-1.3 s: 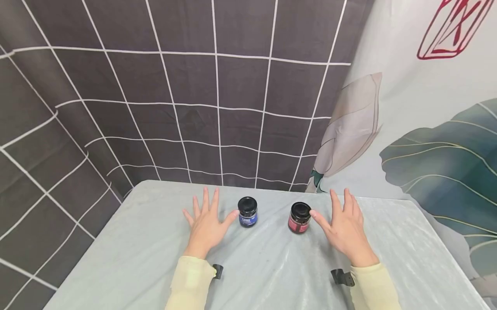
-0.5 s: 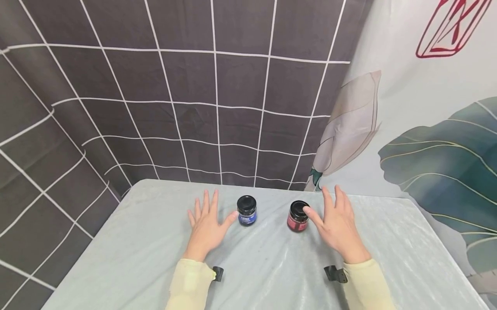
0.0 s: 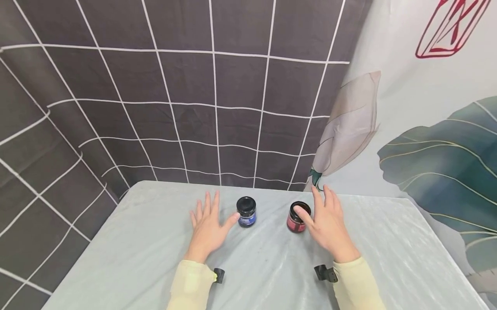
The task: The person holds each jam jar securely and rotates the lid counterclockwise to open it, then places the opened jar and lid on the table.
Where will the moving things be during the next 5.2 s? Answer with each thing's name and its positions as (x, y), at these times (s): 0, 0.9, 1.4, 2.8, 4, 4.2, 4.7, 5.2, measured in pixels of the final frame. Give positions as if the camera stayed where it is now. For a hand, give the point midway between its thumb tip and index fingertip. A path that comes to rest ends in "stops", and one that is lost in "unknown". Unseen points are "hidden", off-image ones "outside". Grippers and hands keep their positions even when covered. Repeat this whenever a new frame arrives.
right hand: (309, 197) (292, 194) (287, 193) (266, 194) (254, 198) stops

